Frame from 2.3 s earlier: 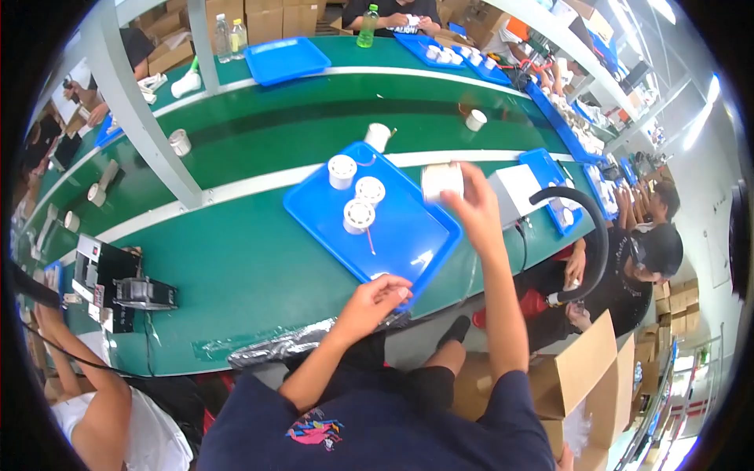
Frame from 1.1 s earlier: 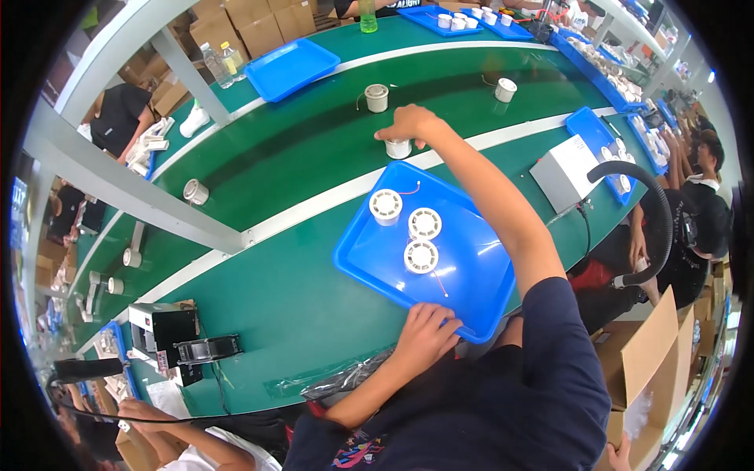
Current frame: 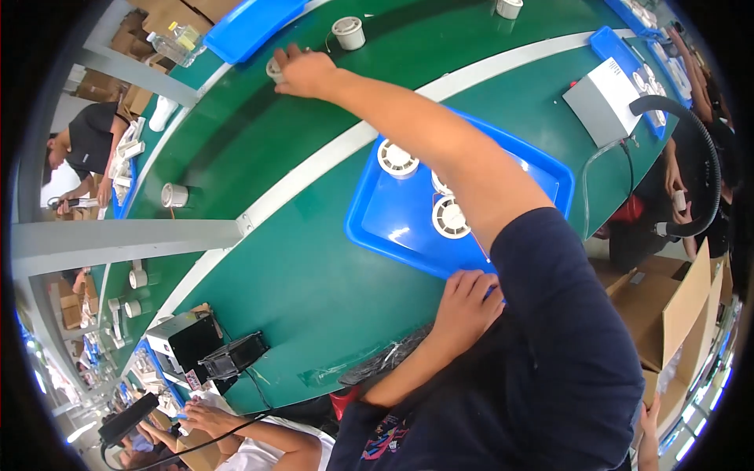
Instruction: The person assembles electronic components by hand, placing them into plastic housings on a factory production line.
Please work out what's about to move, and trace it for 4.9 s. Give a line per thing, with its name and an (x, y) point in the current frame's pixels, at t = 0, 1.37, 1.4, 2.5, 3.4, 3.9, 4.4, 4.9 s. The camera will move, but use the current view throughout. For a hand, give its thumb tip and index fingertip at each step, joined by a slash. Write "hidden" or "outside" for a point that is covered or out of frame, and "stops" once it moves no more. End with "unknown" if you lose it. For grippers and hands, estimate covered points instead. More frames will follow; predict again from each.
white cylindrical fan unit with wire: (277, 69) (608, 246) stops
white cylindrical fan unit with wire: (451, 217) (648, 340) (627, 319) (630, 234) (626, 226) (619, 221) (627, 223) (544, 289)
clear plastic housing: hidden hidden hidden (642, 403) (614, 313) (619, 253) (612, 278) (615, 222)
left hand: (498, 303)/(500, 288) (579, 316)/(583, 248) (578, 307)/(585, 243) (623, 240)/(620, 212) (622, 218)/(611, 201) (607, 195)/(610, 205) (616, 200)/(619, 207) (532, 271)/(529, 279)
right hand: (281, 93)/(279, 51) (604, 342)/(623, 298) (610, 343)/(629, 301) (634, 418)/(659, 389) (607, 316)/(621, 304) (619, 253)/(625, 252) (615, 273)/(617, 271) (606, 222)/(625, 218)

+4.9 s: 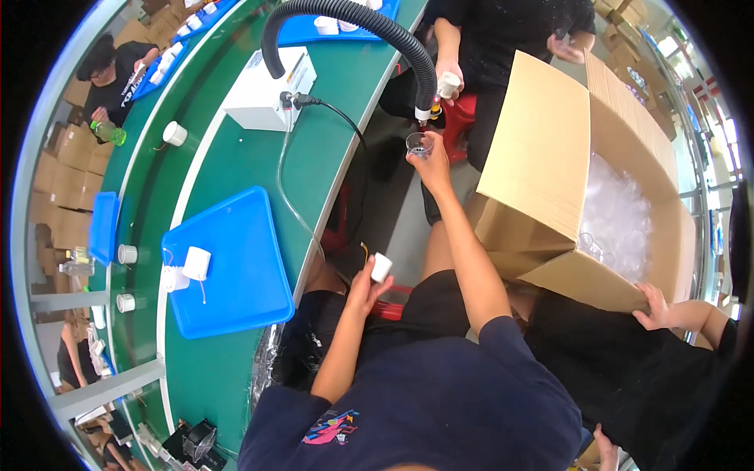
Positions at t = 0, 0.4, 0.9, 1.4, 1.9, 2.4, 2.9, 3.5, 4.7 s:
white cylindrical fan unit with wire: (381, 267) (367, 280) (367, 259) (355, 267) (355, 279) (362, 291) (369, 290) (381, 295) (373, 282)
clear plastic housing: (419, 146) (414, 145) (419, 160) (443, 231) (397, 265) (395, 282) (393, 285) (386, 295) (375, 282)
left hand: (372, 257)/(384, 262) (358, 271)/(370, 274) (351, 249)/(366, 254) (336, 262)/(354, 256) (362, 298)/(349, 261) (363, 314)/(358, 273) (370, 313)/(363, 273) (384, 321)/(373, 272) (376, 298)/(365, 253)
right hand: (410, 155)/(428, 133) (426, 133)/(409, 140) (428, 157)/(416, 155) (469, 221)/(417, 216) (397, 271)/(408, 246) (403, 268)/(389, 266) (398, 269)/(387, 274) (393, 271)/(384, 285) (389, 259)/(374, 278)

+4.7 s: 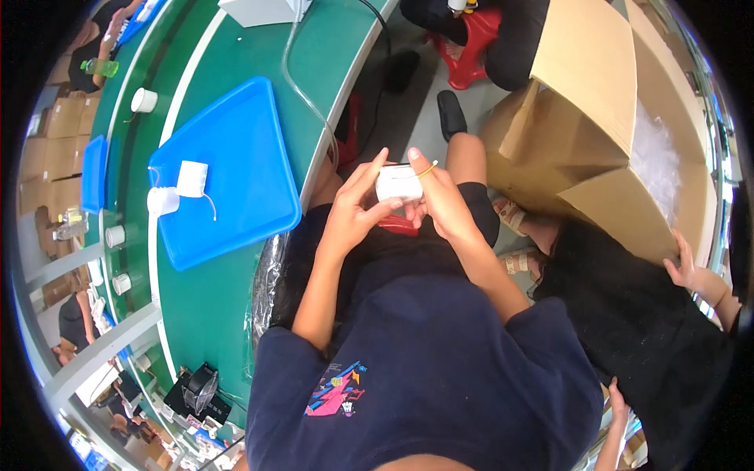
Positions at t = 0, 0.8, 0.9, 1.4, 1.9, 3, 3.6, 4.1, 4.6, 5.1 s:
white cylindrical fan unit with wire: (398, 184) (399, 169) (393, 175) (401, 163) (402, 168) (417, 166) (388, 169) (148, 164) (159, 96) (130, 132)
white cylindrical fan unit with wire: (163, 200) (163, 200) (163, 200) (163, 200) (163, 200) (163, 200) (163, 200) (163, 200) (163, 200) (165, 224)
clear plastic housing: (401, 184) (399, 169) (393, 175) (401, 163) (402, 168) (417, 166) (388, 169) (148, 164) (159, 96) (130, 132)
left hand: (401, 202)/(389, 148) (404, 185)/(390, 128) (408, 191)/(394, 139) (370, 155)/(391, 134) (391, 159)/(394, 141) (375, 176)/(395, 157) (382, 178)/(380, 157) (205, 232)/(195, 216) (186, 239)/(166, 245) (176, 216)/(148, 218)
right hand: (418, 156)/(397, 181) (429, 170)/(399, 175) (432, 171)/(390, 192) (441, 163)/(397, 185) (420, 195)/(432, 131) (421, 201)/(432, 137) (407, 205)/(410, 132) (176, 157)/(141, 122) (163, 100)/(147, 88) (185, 170)/(165, 161)

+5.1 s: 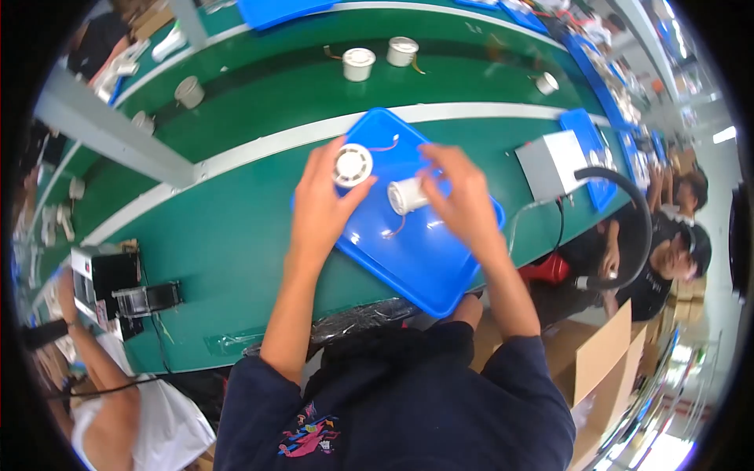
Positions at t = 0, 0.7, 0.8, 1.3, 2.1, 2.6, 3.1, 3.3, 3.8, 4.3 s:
white cylindrical fan unit with wire: (351, 166) (491, 305) (496, 300) (527, 269) (529, 267) (528, 261) (534, 270) (515, 271) (454, 285) (446, 291)
clear plastic housing: hidden hidden hidden hidden hidden (604, 396) (582, 412) (526, 343) (539, 276) (546, 271)
left hand: (372, 182)/(348, 139) (501, 288)/(500, 289) (508, 286)/(506, 287) (538, 271)/(529, 259) (535, 251)/(533, 256) (528, 248)/(534, 255) (539, 259)/(534, 261) (518, 256)/(518, 260) (456, 272)/(455, 274) (449, 279)/(448, 282)
right hand: (428, 178)/(428, 147) (521, 329)/(521, 321) (539, 361)/(543, 353) (590, 397)/(593, 396) (584, 389)/(594, 393) (599, 392)/(608, 395) (583, 417)/(594, 405) (531, 348)/(535, 330) (552, 280)/(536, 270) (551, 271)/(555, 269)

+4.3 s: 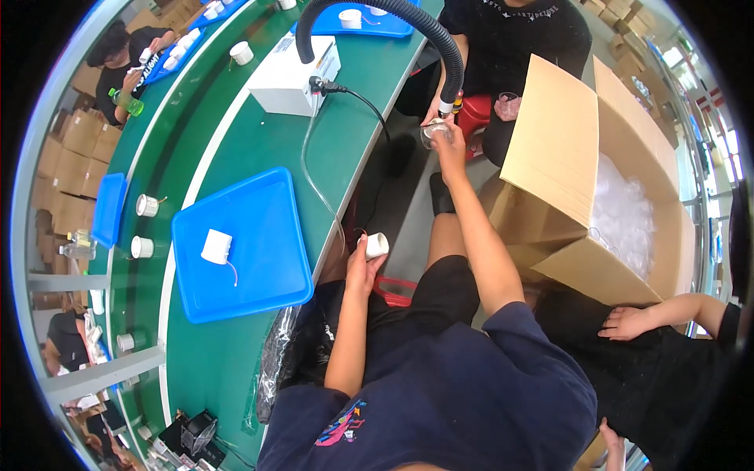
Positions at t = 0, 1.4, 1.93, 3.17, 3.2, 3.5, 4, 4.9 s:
white cylindrical fan unit with wire: (376, 246) (390, 240) (396, 254) (397, 274) (396, 275) (391, 264) (409, 256) (350, 262)
clear plastic housing: (435, 134) (429, 235) (409, 253) (400, 274) (399, 275) (391, 264) (409, 256) (350, 262)
left hand: (364, 237)/(374, 236) (398, 257)/(393, 217) (399, 278)/(388, 232) (390, 302)/(396, 249) (390, 303)/(397, 250) (383, 278)/(385, 235) (409, 262)/(403, 230) (377, 280)/(338, 233)
right hand: (435, 130)/(443, 122) (425, 234)/(439, 218) (425, 235)/(407, 243) (421, 250)/(397, 255) (422, 251)/(397, 256) (436, 262)/(422, 242) (407, 273)/(414, 241) (370, 222)/(355, 218)

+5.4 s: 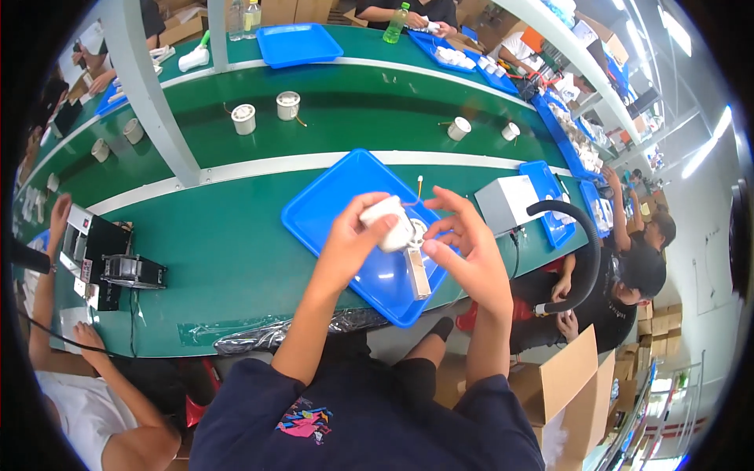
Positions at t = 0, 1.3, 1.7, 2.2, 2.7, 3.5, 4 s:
white cylindrical fan unit with wire: (388, 224) (481, 247) (480, 241) (487, 238) (442, 156) (420, 144) (419, 145)
clear plastic housing: (388, 224) (481, 247) (480, 241) (487, 238) (442, 156) (420, 144) (419, 145)
left hand: (393, 214)/(392, 195) (479, 244)/(483, 238) (471, 260)/(487, 225) (477, 244)/(481, 219) (435, 188)/(438, 138) (415, 170)/(405, 133) (402, 168)/(411, 128)
right hand: (421, 251)/(432, 196) (469, 278)/(508, 231) (471, 259)/(492, 227) (480, 261)/(506, 216) (456, 146)/(445, 125) (423, 160)/(432, 120) (438, 150)/(440, 124)

